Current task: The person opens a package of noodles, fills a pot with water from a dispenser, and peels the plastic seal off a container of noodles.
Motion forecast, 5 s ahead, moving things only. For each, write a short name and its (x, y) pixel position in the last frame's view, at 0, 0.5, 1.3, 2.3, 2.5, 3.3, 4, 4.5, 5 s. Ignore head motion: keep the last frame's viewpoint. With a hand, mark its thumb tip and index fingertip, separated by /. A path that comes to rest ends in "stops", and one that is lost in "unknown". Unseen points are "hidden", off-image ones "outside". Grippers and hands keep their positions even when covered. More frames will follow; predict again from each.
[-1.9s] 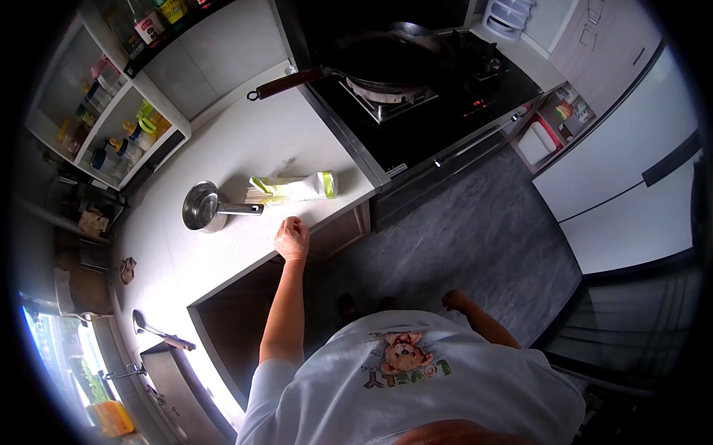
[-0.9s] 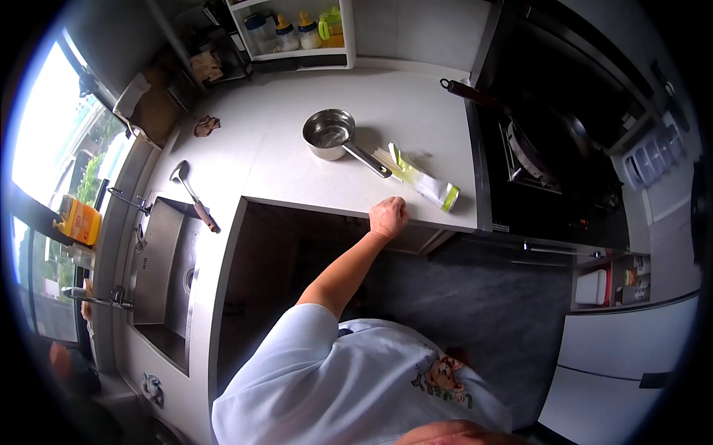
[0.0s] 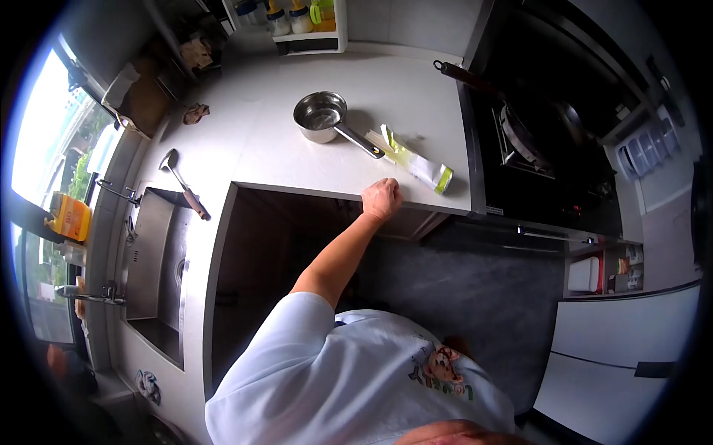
left hand: (395, 191)/(395, 189) (387, 199)/(386, 199) (215, 25)/(218, 26) (214, 2)/(213, 3) outside/(214, 0) (219, 3)/(217, 4) outside outside (325, 77)/(324, 70)
right hand: (443, 339)/(441, 342) (441, 332)/(443, 333) (430, 274)/(433, 275) (410, 251)/(414, 251) (408, 252)/(412, 252) (401, 263)/(405, 262) (380, 287)/(385, 282) (399, 280)/(402, 272) (445, 279)/(445, 279)

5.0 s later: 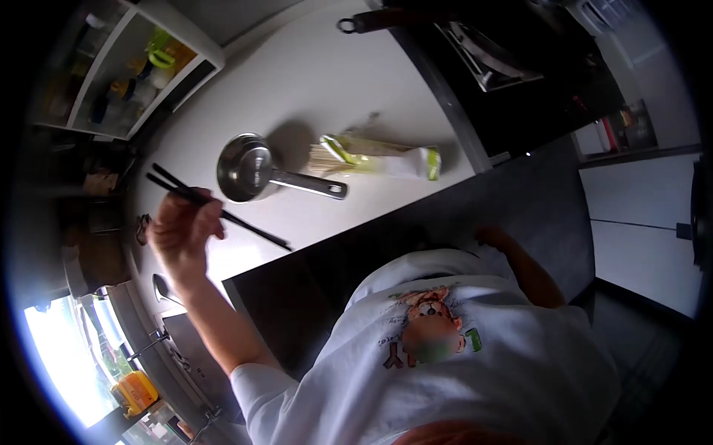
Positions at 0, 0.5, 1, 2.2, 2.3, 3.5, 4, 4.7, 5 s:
pair of black chopsticks: (218, 210) (429, 185) (465, 143) (421, 122) (421, 122) (406, 117) stops
opened green and white noodle bag: (377, 158) (377, 158) (378, 156) (357, 154) (350, 157) (356, 164) stops
left hand: (209, 205)/(200, 197) (427, 171)/(423, 167) (447, 180)/(442, 147) (378, 224)/(390, 216) (367, 230)/(372, 227) (325, 233)/(331, 227) (399, 228)/(405, 221) (600, 145)/(604, 144) (627, 87)/(630, 86)
right hand: (473, 236)/(471, 234) (492, 224)/(477, 225) (493, 191)/(491, 207) (445, 167)/(448, 155) (443, 167)/(447, 152) (426, 163)/(440, 151) (516, 208)/(518, 196) (595, 206)/(594, 201) (612, 174)/(610, 173)

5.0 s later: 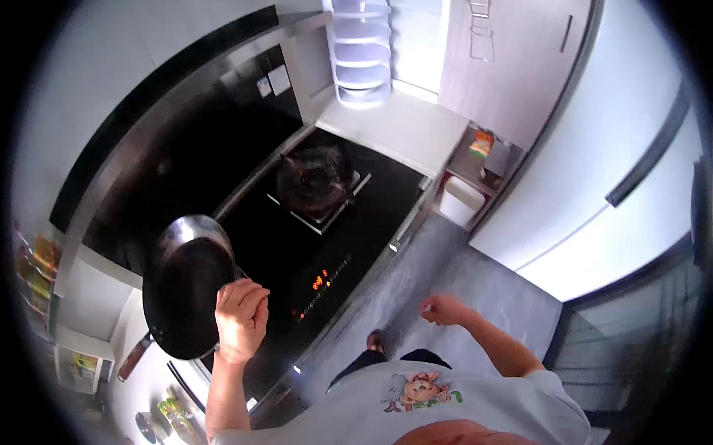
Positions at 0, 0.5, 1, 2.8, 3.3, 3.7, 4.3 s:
cylindrical green and white noodle pack: hidden hidden hidden hidden (380, 15) (431, 186) (450, 385)
left hand: (262, 300)/(265, 293) (328, 69)/(331, 63) outside outside (403, 45)/(374, 29) (474, 193)/(441, 192) (489, 377)/(447, 370)
right hand: (424, 316)/(424, 313) (426, 159)/(426, 159) (410, 124)/(407, 118) (411, 121)/(407, 115) (410, 123)/(407, 119) (406, 125)/(403, 122) (412, 247)/(411, 250)

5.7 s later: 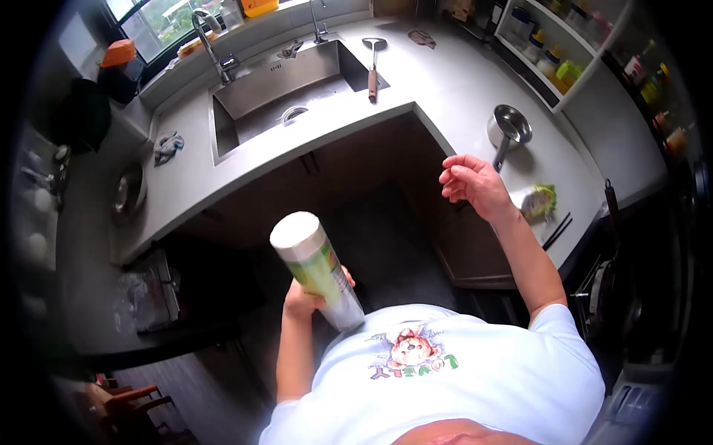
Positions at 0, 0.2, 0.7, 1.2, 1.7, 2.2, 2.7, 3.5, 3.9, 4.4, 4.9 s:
cylindrical green and white noodle pack: (315, 268) (291, 188) (305, 85) (331, 45) (336, 40) (332, 44) (343, 57) (366, 59) (372, 57) (377, 57) (362, 55)
black-handled cleaver: hidden hidden hidden hidden hidden hidden outside (375, 5) (378, 6) (380, 4) (370, 2)
left hand: (325, 303)/(337, 263) (292, 223)/(314, 187) (304, 101)/(319, 86) (336, 46)/(341, 51) (342, 40)/(345, 46) (334, 47)/(344, 50) (336, 61)/(347, 61) (360, 61)/(370, 63) (364, 59)/(376, 61) (364, 60)/(381, 62) (344, 57)/(374, 58)
right hand: (455, 167)/(446, 166) (425, 114)/(419, 115) (443, 7)/(438, 7) outside outside outside (416, 4)/outside (389, 3)/(386, 9) (389, 6)/(387, 11) (388, 6)/(387, 8) outside/(387, 5)

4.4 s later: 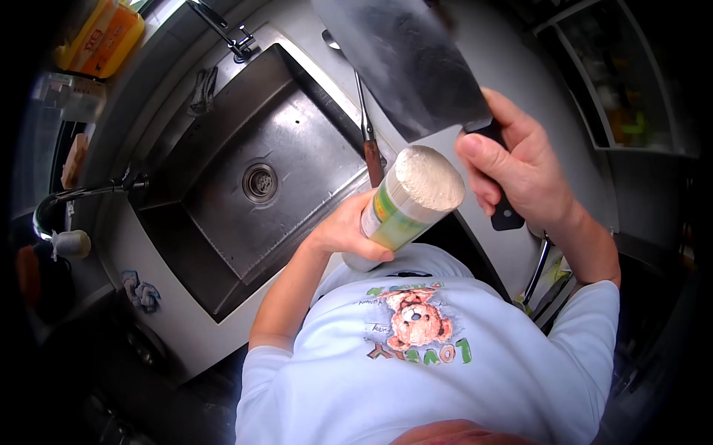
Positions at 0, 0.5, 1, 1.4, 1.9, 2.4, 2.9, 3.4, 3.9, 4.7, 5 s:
cylindrical green and white noodle pack: (405, 206) (376, 213) (384, 221) (383, 220) (369, 200) (375, 199) (379, 198) (395, 200) (392, 177) (386, 145) (392, 146)
black-handled cleaver: (423, 80) (399, 101) (373, 113) (349, 101) (432, 83) (413, 101) (411, 95) (411, 76) outside hidden hidden
left hand: (390, 258)/(409, 203) (348, 253)/(398, 204) (350, 256)/(407, 213) (343, 259)/(408, 224) (357, 254)/(387, 192) (376, 249)/(379, 191) (380, 246)/(384, 192) (393, 249)/(396, 193) unknown
right hand: (469, 140)/(445, 95) (502, 175)/(462, 124) (478, 191)/(440, 144) (444, 186)/(411, 127) (495, 159)/(462, 107) (483, 177)/(452, 134) (466, 178)/(446, 130) (454, 155)/(435, 116) (512, 39)/(529, 37) unknown

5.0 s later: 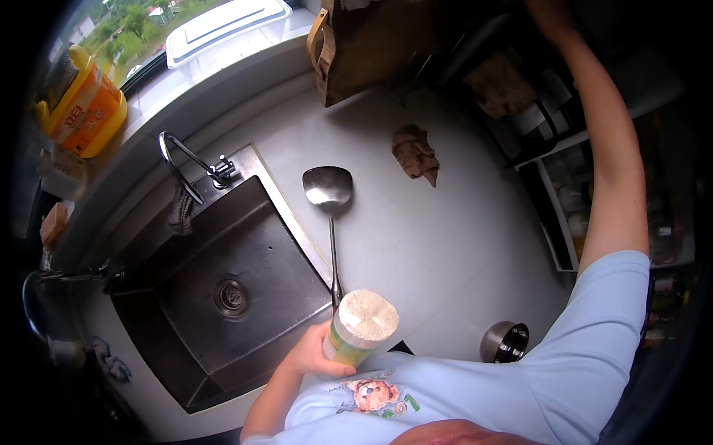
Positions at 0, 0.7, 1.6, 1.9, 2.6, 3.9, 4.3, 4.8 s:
cylindrical green and white noodle pack: (360, 330) (354, 324) (366, 360) (375, 374) (393, 391) (375, 381) (353, 371) (357, 370)
clear plastic seal piece: hidden hidden hidden hidden (394, 404) (420, 357) (415, 382) (414, 405)
left hand: (353, 371)/(358, 326) (346, 363)/(351, 319) (358, 397)/(370, 352) (365, 409)/(379, 367) (370, 426)/(396, 384) (367, 419)/(371, 371) (355, 410)/(358, 361) (354, 409)/(361, 361)
right hand: (535, 9)/(532, 7) (464, 23)/(462, 18) (401, 368)/(390, 360) (410, 377)/(403, 374) (400, 397)/(403, 395) (425, 337)/(424, 343) (444, 375)/(445, 382) (437, 412)/(438, 416)

